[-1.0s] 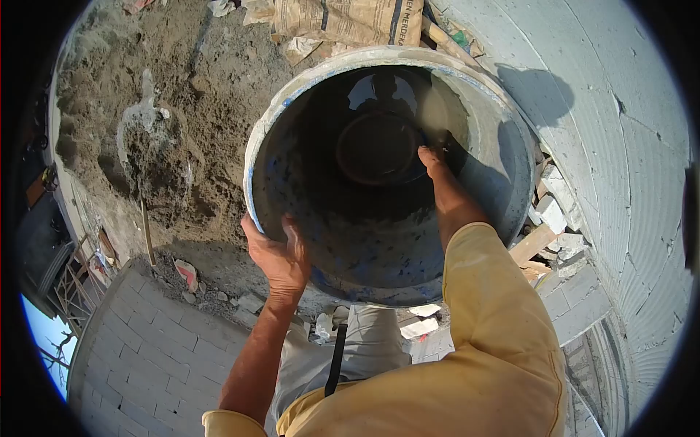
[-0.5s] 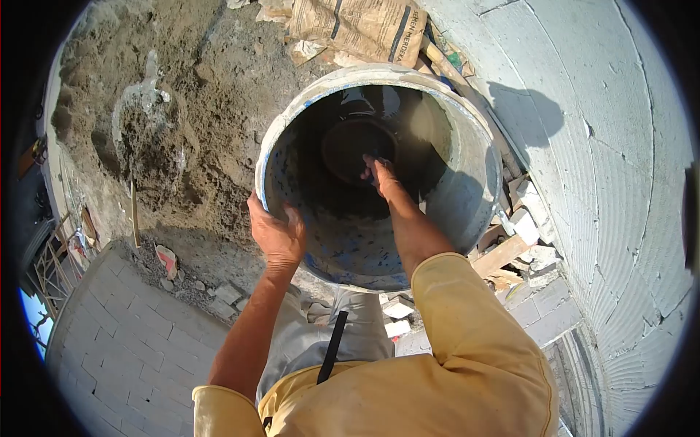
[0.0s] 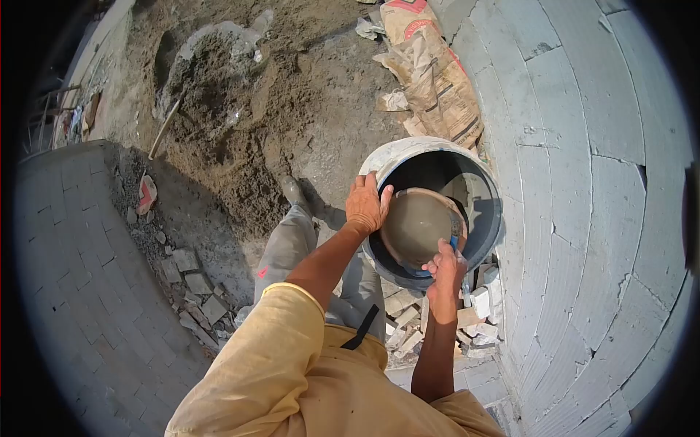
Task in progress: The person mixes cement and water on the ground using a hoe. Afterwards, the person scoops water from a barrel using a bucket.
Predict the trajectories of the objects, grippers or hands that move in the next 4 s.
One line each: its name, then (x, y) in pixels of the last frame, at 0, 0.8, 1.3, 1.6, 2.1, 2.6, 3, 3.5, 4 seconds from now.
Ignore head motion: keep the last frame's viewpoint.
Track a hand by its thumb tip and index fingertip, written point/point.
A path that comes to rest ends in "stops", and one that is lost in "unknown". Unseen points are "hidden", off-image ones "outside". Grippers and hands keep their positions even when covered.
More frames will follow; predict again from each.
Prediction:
small brownish bucket with dark handle: (422, 229) (193, 171) (123, 134) (101, 122) (114, 106) (132, 115) (106, 108) (118, 101) (143, 106)
left hand: (390, 188)/(372, 170) (204, 184)/(221, 178) (154, 163)/(163, 160) (119, 139)/(126, 135) (125, 111)/(134, 108) (144, 121)/(156, 118) (108, 106)/(115, 101) (129, 108)/(137, 105) (149, 116)/(161, 113)
right hand: (441, 236)/(440, 244) (159, 149)/(162, 185) (88, 138)/(99, 129) (80, 126)/(88, 112) (98, 112)/(107, 99) (112, 123)/(120, 112) (95, 109)/(102, 93) (103, 107)/(114, 98) (126, 107)/(136, 97)

